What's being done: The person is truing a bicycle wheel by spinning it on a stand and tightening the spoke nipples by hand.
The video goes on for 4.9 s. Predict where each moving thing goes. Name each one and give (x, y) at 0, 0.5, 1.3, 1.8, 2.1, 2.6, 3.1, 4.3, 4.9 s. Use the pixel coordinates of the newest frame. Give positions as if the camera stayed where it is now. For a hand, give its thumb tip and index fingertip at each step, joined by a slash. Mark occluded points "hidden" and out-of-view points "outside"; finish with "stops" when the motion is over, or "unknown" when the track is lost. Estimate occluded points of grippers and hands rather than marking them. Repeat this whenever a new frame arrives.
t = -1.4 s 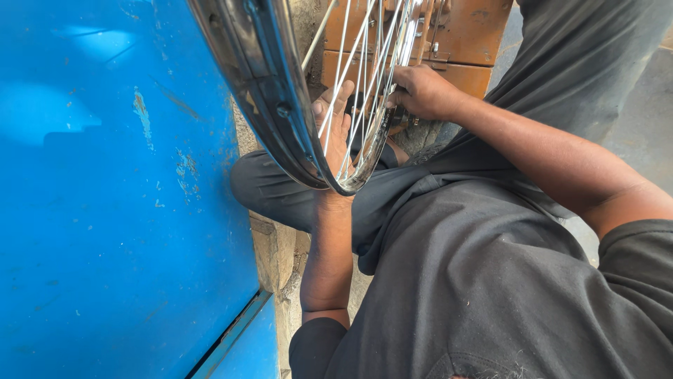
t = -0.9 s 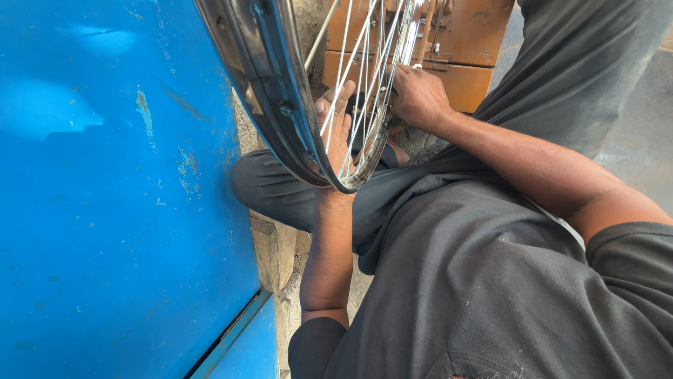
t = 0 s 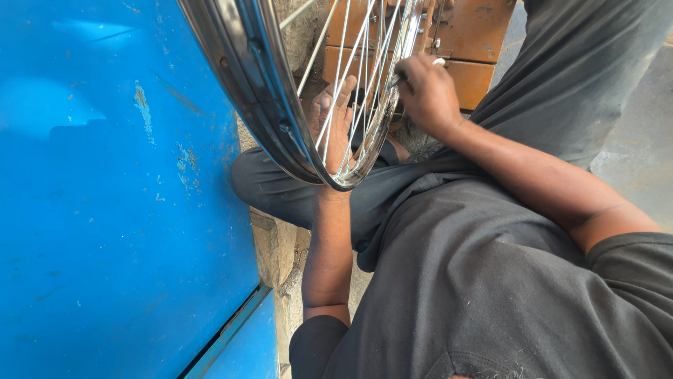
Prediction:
chrome spoked bicycle wheel: (316, 74) (306, 74) (293, 70) (287, 73) (288, 71) (282, 72) (284, 70) (278, 71) (277, 71)
ring-shaped metal spoke wrench: (397, 78) (444, 77) (435, 81) stops
left hand: (319, 102)/(337, 86) (271, 87)/(284, 74) (303, 116)/(309, 109) (321, 123)/(328, 120) (324, 124)/(327, 113) (355, 136)/(340, 121) (395, 151)/(368, 129) (394, 149)/(368, 131) (388, 147)/(357, 123)
right hand: (404, 83)/(402, 76) (446, 79)/(447, 63) (440, 84)/(435, 67) stops

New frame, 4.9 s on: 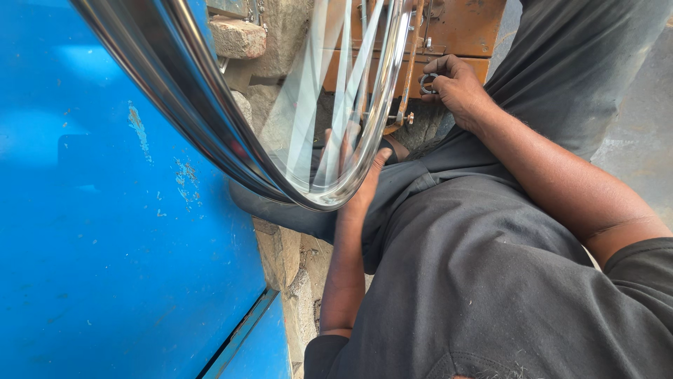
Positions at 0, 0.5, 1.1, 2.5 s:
ring-shaped metal spoke wrench: (429, 84) (428, 86) (427, 87) (411, 92)
left hand: (385, 153)/(353, 130) (345, 110)/(341, 101) (371, 153)/(356, 136) (367, 189)/(341, 173)
right hand: (434, 84)/(427, 70) (430, 75)/(427, 73) (430, 76)/(426, 72) (416, 90)/(416, 80)

